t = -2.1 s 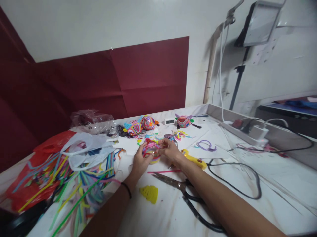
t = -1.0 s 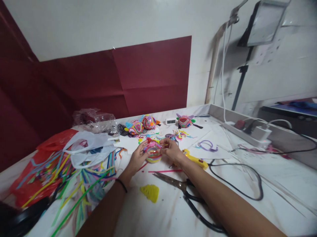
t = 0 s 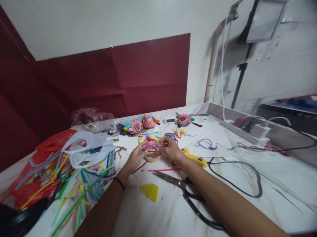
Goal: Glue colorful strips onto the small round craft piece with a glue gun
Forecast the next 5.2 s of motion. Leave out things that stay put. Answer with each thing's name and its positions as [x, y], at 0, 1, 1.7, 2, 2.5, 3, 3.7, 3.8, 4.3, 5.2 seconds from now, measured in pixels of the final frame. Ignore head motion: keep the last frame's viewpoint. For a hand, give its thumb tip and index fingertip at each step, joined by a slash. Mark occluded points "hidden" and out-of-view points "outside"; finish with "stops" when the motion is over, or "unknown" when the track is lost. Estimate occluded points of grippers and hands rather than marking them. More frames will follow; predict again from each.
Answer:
left hand: [149, 151]/[148, 141] [148, 150]/[149, 143] [143, 146]/[143, 138] unknown

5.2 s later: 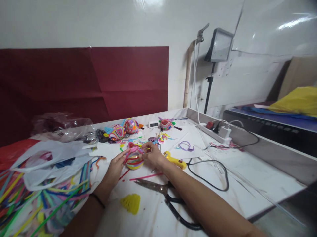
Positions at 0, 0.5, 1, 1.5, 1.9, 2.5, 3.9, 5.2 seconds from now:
left hand: [129, 155]/[131, 149] [129, 156]/[131, 150] [127, 157]/[131, 151] [127, 157]/[130, 150] [133, 158]/[131, 149] stops

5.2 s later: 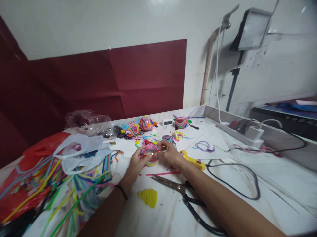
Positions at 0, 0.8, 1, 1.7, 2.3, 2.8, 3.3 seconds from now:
left hand: [151, 154]/[147, 146] [152, 154]/[147, 146] [152, 154]/[147, 146] [152, 154]/[148, 146] [149, 154]/[147, 146] [145, 153]/[147, 145] [144, 152]/[147, 145]

